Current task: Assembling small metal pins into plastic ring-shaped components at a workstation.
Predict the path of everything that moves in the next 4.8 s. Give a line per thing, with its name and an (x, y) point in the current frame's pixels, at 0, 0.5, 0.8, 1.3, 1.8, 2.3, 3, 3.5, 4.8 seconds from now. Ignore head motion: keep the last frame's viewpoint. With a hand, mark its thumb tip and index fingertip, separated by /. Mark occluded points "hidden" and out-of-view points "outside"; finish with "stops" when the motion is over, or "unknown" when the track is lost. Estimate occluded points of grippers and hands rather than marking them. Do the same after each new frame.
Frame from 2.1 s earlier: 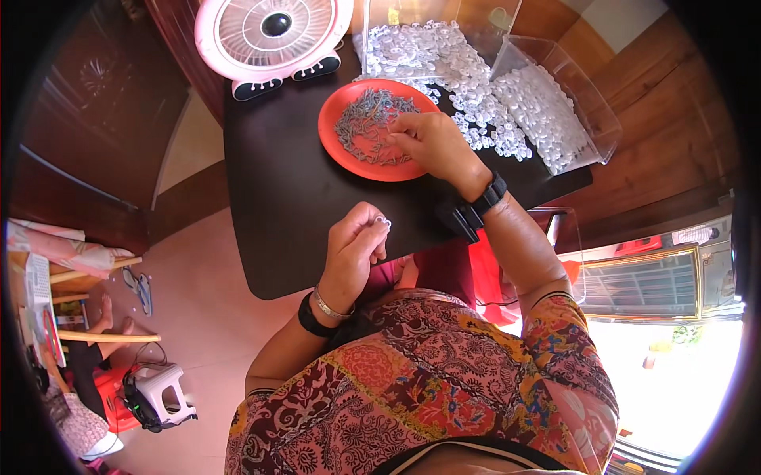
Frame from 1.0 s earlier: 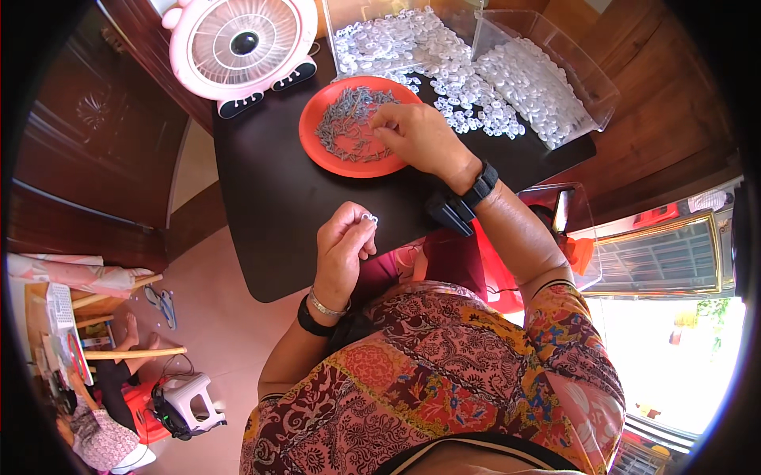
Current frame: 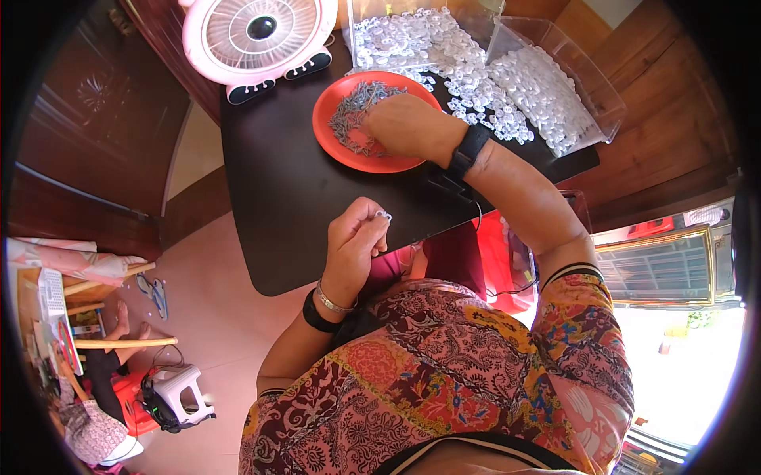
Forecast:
white plastic two-hole base piece: (383, 215) (384, 215) (384, 215) (399, 220) (401, 221) (402, 223) (389, 171) (375, 117) (351, 121)
small metal pin: hidden hidden hidden hidden (408, 216) (407, 218) hidden hidden (353, 115)
right hand: (382, 133)/(384, 134) (381, 132)/(383, 133) (388, 131)/(386, 127) (429, 196)/(424, 197) (414, 209)/(411, 216) (413, 214)/(413, 218) (410, 220)/(417, 220) (464, 117)/(461, 115) (414, 78)/(402, 69)

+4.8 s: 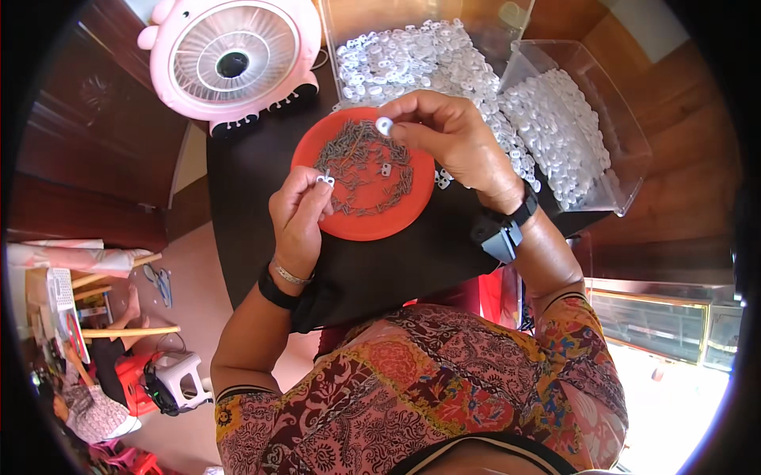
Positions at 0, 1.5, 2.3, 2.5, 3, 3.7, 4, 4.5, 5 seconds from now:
white plastic two-hole base piece: (325, 180) (337, 193) (339, 190) (342, 189) (342, 188) hidden hidden hidden hidden
white plastic oval cap: (384, 125) (346, 185) (350, 174) (345, 179) (343, 185) hidden hidden hidden hidden
small metal pin: (327, 173) hidden (343, 184) hidden hidden hidden hidden hidden hidden
left hand: (322, 183)/(325, 191) (330, 192)/(338, 205) (336, 192)/(337, 206) (335, 192)/(337, 208) (336, 188)/(347, 200) (333, 191)/(349, 200) (333, 196)/(350, 209) (323, 188)/(341, 200) (331, 184)/(346, 197)
right hand: (396, 133)/(384, 120) (351, 187)/(343, 178) (357, 175)/(345, 169) (354, 180)/(344, 175) (351, 204)/(343, 180) (350, 214)/(345, 189) (352, 216)/(348, 194) (455, 106)/(468, 83) (460, 124)/(459, 114)

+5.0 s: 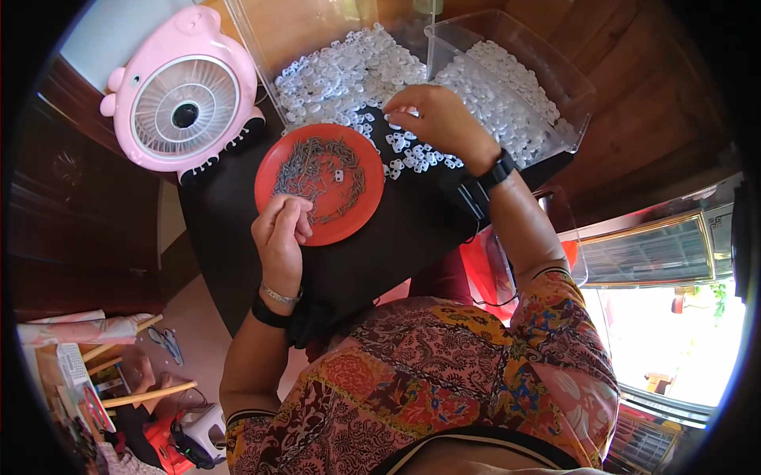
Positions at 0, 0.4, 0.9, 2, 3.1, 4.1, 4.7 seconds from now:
white plastic two-hole base piece: (339, 176) (337, 178) hidden hidden (276, 192) (297, 195) (293, 195)
left hand: (291, 200)/(308, 209) (291, 197)/(306, 205) (291, 195)/(305, 205) (293, 191)/(305, 200) (278, 193)/(292, 200) (296, 196)/(306, 203) (294, 196)/(305, 204)
right hand: (395, 117)/(393, 109) (349, 179)/(342, 174) (337, 177)/(336, 171) (314, 192)/(311, 183) (323, 214)/(317, 206) (313, 177)/(302, 173) (310, 187)/(301, 180)

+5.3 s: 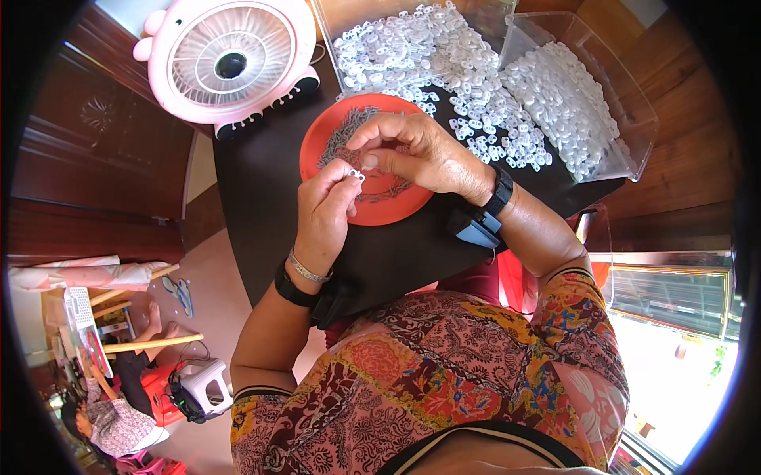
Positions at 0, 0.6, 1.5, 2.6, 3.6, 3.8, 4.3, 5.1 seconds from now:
white plastic oval cap: hidden hidden hidden hidden hidden hidden (367, 141) (360, 157)
right hand: (368, 163)/(353, 151) (364, 170)/(358, 163) (437, 78)/(437, 75) (424, 98)/(426, 96) (425, 103)/(424, 101) (424, 101)/(425, 99) (377, 141)/(367, 130) (367, 155)/(356, 149)

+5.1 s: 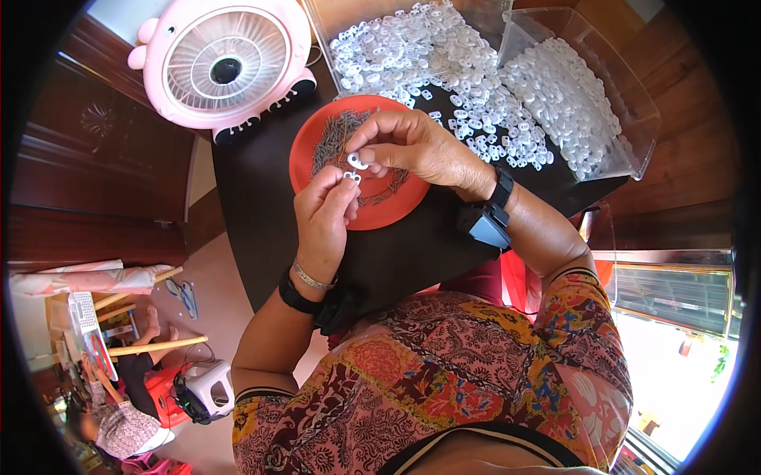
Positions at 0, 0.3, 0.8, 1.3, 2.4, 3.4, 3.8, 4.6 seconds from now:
white plastic oval cap: (357, 160) (355, 164) (352, 170) (344, 165) (350, 179) (351, 183) hidden hidden
left hand: (348, 180)/(354, 192) (349, 181)/(354, 192) (347, 179)/(356, 193) (342, 178)/(353, 185) (333, 177)/(354, 187) (334, 182)/(344, 201) (332, 186)/(344, 206) (345, 174)/(358, 188)
right hand: (363, 158)/(352, 152) (361, 160)/(350, 155) (358, 170)/(347, 164) (360, 184)/(338, 162) (356, 199)/(348, 174) (354, 204)/(349, 180) (353, 204)/(349, 189) (450, 94)/(445, 86)

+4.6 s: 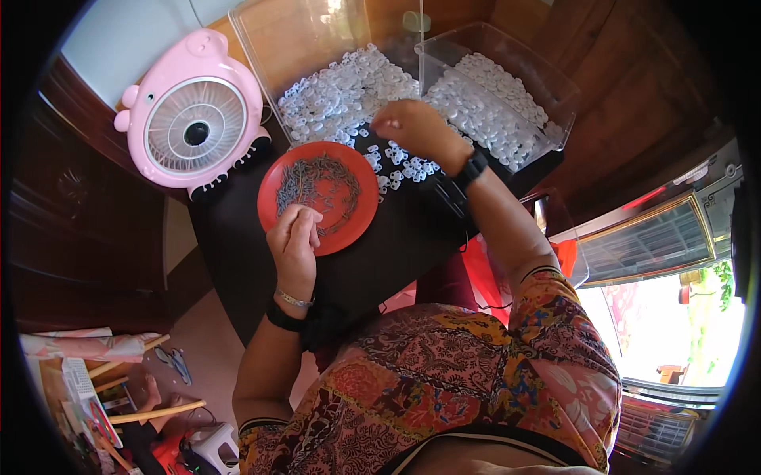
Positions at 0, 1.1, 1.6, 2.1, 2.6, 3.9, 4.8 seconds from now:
white plastic two-hole base piece: hidden hidden hidden (326, 204) hidden (309, 204) (331, 215)
left hand: (306, 210)/(319, 220) (314, 204)/(323, 216) (343, 218)/(344, 227) (321, 205)/(346, 221) (307, 202)/(319, 215) (307, 206)/(313, 217) (330, 219)/(330, 218)
right hand: (383, 127)/(378, 122) (368, 129)/(369, 124) (378, 135)/(377, 130) (337, 208)/(328, 200) (325, 212)/(319, 200) (330, 198)/(324, 192) (325, 195)/(336, 211)

